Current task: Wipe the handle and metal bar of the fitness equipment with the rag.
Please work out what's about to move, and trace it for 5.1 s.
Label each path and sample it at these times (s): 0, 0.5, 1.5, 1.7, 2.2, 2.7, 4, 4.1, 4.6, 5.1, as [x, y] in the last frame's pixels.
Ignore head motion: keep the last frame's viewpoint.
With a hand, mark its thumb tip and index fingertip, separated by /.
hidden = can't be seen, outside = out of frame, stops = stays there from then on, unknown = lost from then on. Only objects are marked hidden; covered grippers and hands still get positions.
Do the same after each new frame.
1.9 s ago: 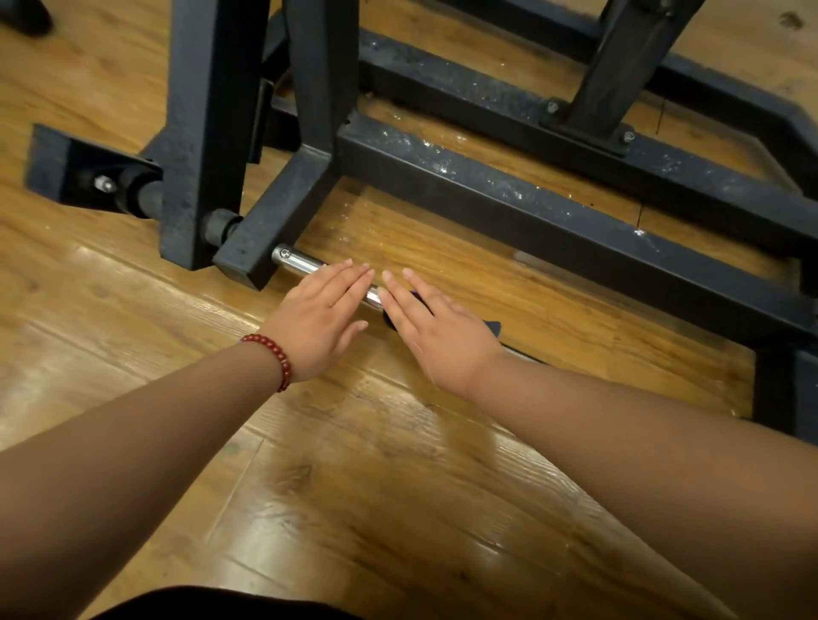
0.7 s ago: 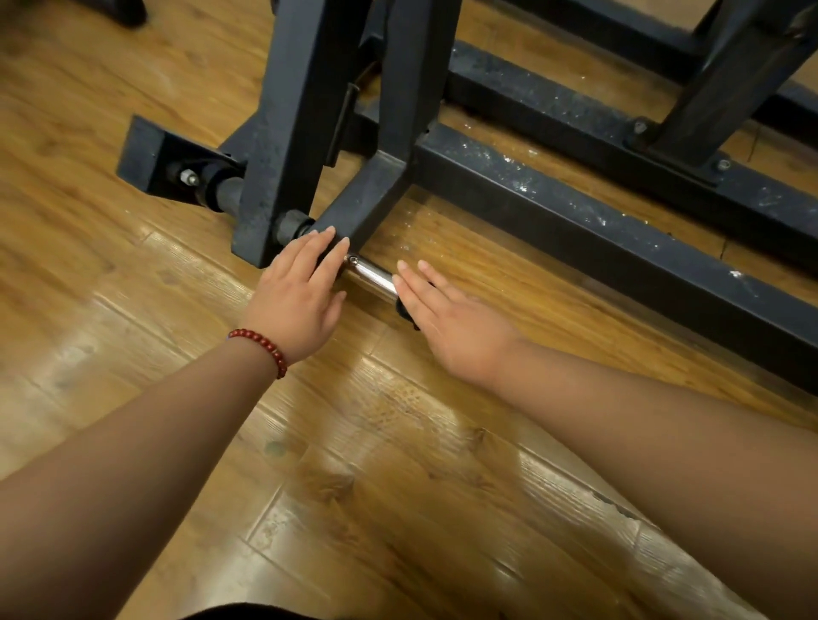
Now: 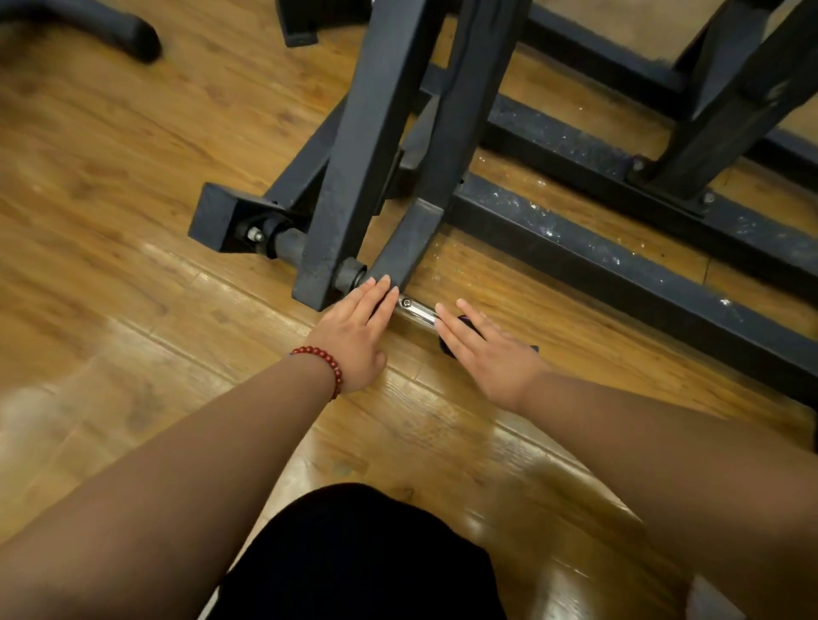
purple and dark gray rag: [460, 337] [445, 335] [409, 294] [391, 292] [410, 273] [408, 248] [412, 233] [413, 232] [428, 225] [431, 222]
left hand: [390, 347]/[393, 280] [396, 349]/[391, 283] [379, 316]/[347, 284] [380, 321]/[345, 287] [381, 319]/[345, 287] [386, 315]/[349, 279] [400, 292]/[376, 263] [402, 283]/[378, 259] [409, 259]/[389, 237] [409, 260]/[389, 241]
right hand: [476, 359]/[441, 315] [425, 318]/[410, 308] [397, 265]/[391, 247] [373, 307]/[367, 281] [399, 260]/[376, 233] [392, 263]/[377, 235] [401, 234]/[399, 201] [406, 245]/[395, 214] [415, 227]/[420, 188] [428, 230]/[425, 202]

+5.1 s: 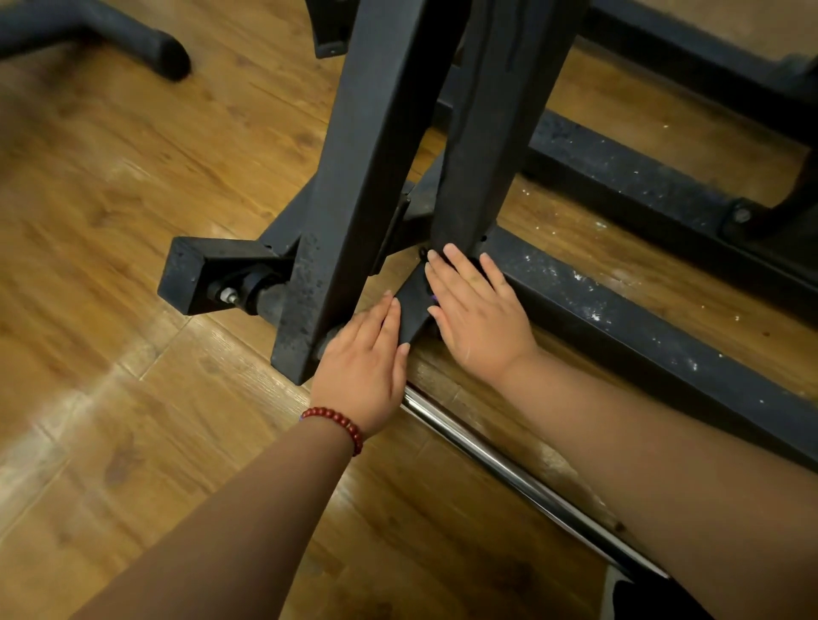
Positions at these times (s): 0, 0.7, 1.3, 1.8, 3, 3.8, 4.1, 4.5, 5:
purple and dark gray rag: [441, 288] [487, 300] [507, 287] [526, 295] [495, 263] [548, 296] [593, 327] [626, 341] [651, 349]
left hand: [404, 341]/[387, 308] [417, 341]/[396, 297] [457, 311]/[439, 265] [459, 311]/[438, 265] [452, 311]/[435, 278] [519, 319]/[518, 272] [556, 302]/[551, 238] [559, 304]/[555, 240] [607, 334]/[606, 269]
right hand: [434, 301]/[437, 261] [509, 287]/[475, 258] [540, 319]/[510, 261] [560, 318]/[528, 261] [506, 258]/[498, 203] [561, 311]/[557, 257] [613, 358]/[613, 302] [639, 357]/[642, 302] [661, 361]/[669, 320]

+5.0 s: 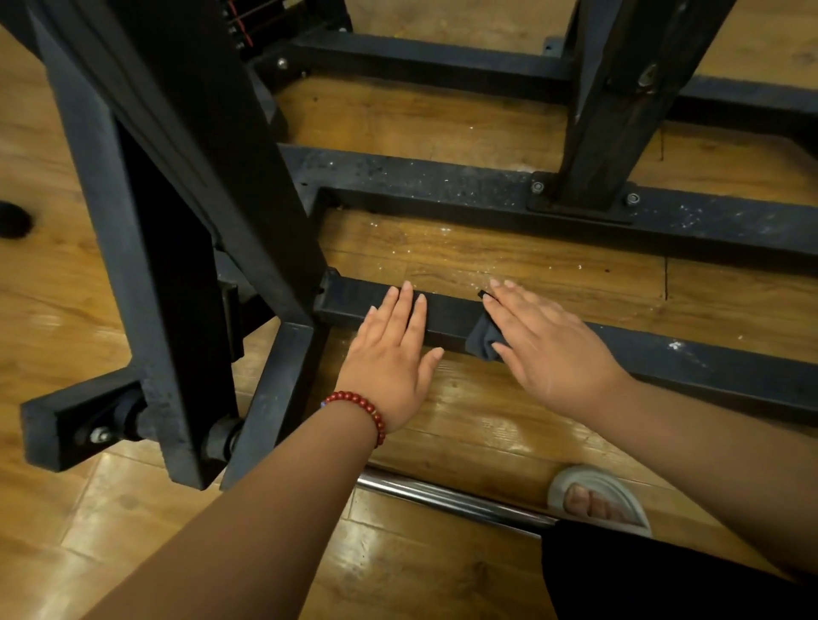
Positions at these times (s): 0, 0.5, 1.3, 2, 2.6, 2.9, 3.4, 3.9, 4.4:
purple and dark gray rag: [487, 332] [501, 335] [531, 345] [539, 319] [564, 331] [604, 329] [587, 329] [599, 333] [632, 340]
left hand: [435, 339]/[416, 283] [437, 341]/[419, 287] [468, 349]/[460, 293] [477, 337]/[466, 289] [489, 346]/[480, 296] [531, 351]/[525, 299] [520, 362]/[524, 304] [527, 362]/[525, 305] [544, 356]/[531, 302]
right hand: [493, 341]/[496, 301] [509, 362]/[507, 308] [539, 373]/[524, 312] [514, 364]/[505, 307] [554, 379]/[541, 317] [563, 359]/[559, 296] [562, 373]/[545, 306] [585, 385]/[558, 317] [622, 389]/[591, 323]

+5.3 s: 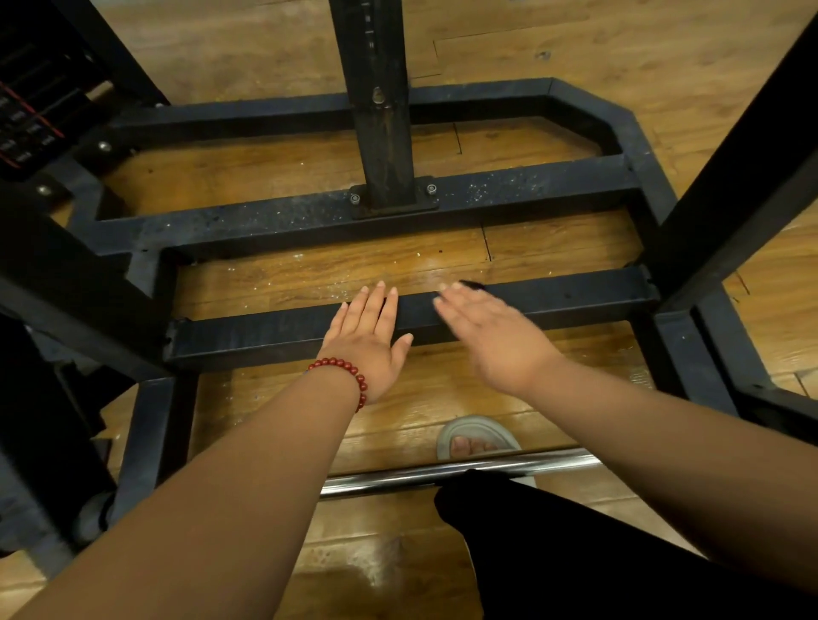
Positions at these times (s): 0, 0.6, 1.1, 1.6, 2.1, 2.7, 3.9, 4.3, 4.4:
purple and dark gray rag: [473, 291] [550, 277] [577, 273] [538, 287] [556, 284] [509, 287] [583, 331] [578, 322] [577, 320]
left hand: [405, 328]/[390, 284] [463, 300]/[450, 263] [465, 305]/[454, 263] [467, 305]/[456, 265] [507, 303]/[493, 263] [401, 325]/[387, 284] [511, 302]/[516, 263] [518, 306]/[525, 264] [516, 305]/[525, 264]
right hand: [478, 332]/[434, 280] [524, 320]/[510, 258] [544, 320]/[535, 254] [533, 338]/[501, 276] [547, 339]/[525, 273] [514, 341]/[478, 295] [595, 313]/[599, 307] unknown

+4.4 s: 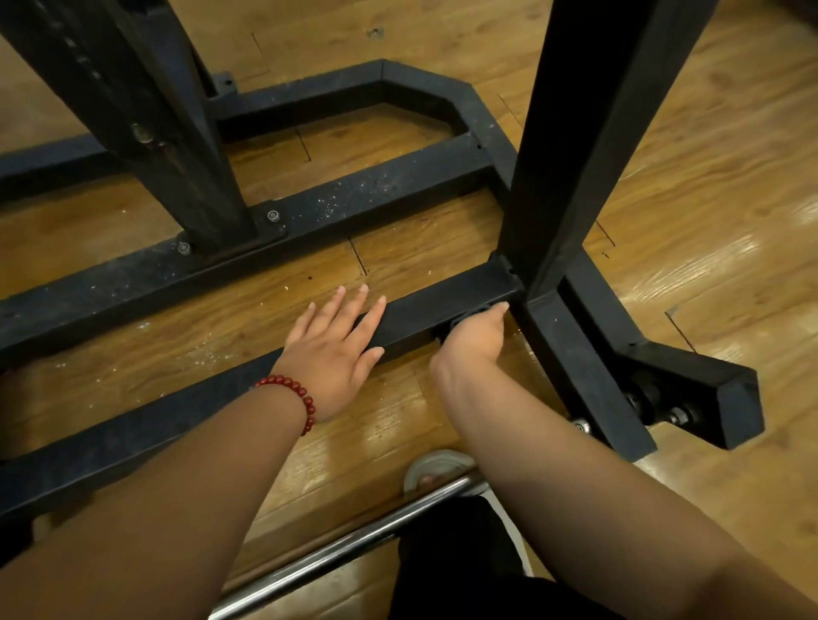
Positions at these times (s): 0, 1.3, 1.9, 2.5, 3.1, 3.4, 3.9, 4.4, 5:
purple and dark gray rag: [458, 325] [451, 314] [469, 303] [464, 316] [422, 322] [405, 338] [401, 335] [421, 333] [390, 349]
left hand: [379, 339]/[380, 288] [377, 344]/[378, 291] [375, 328]/[381, 290] [376, 327]/[388, 294] [375, 329]/[388, 291] [374, 326]/[389, 290] [373, 328]/[389, 293] [371, 326]/[388, 290] [350, 324]/[369, 305]
right hand: [485, 314]/[493, 308] [488, 287]/[505, 310] [486, 290]/[503, 307] [494, 304]/[499, 314] [452, 314]/[492, 316] [432, 326]/[478, 318] [423, 325]/[469, 316] [452, 323]/[491, 315] [421, 337]/[463, 327]

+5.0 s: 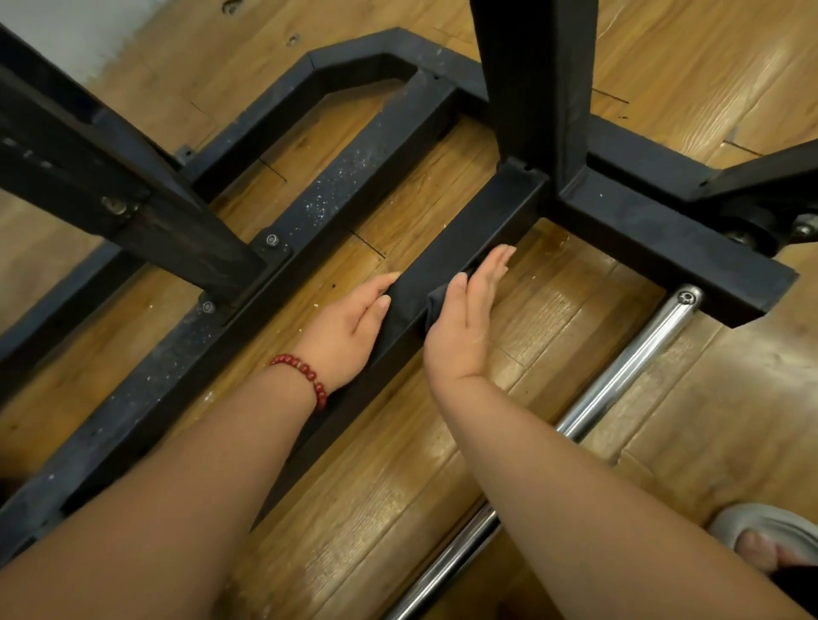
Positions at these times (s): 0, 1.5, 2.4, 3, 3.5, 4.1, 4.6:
purple and dark gray rag: [436, 304] [366, 372] [331, 408] [392, 363] [326, 387] [285, 525] [317, 513]
left hand: [383, 295]/[394, 271] [345, 327]/[356, 358] [276, 382]/[286, 428] [237, 412]/[260, 436] [203, 502]/[195, 476] [233, 516]/[248, 482] [284, 501]/[284, 521]
right hand: [461, 277]/[501, 247] [374, 355]/[426, 326] [335, 391]/[395, 358] [333, 390]/[366, 335] [355, 445]/[272, 439] [235, 531]/[208, 521] [309, 433]/[259, 416]

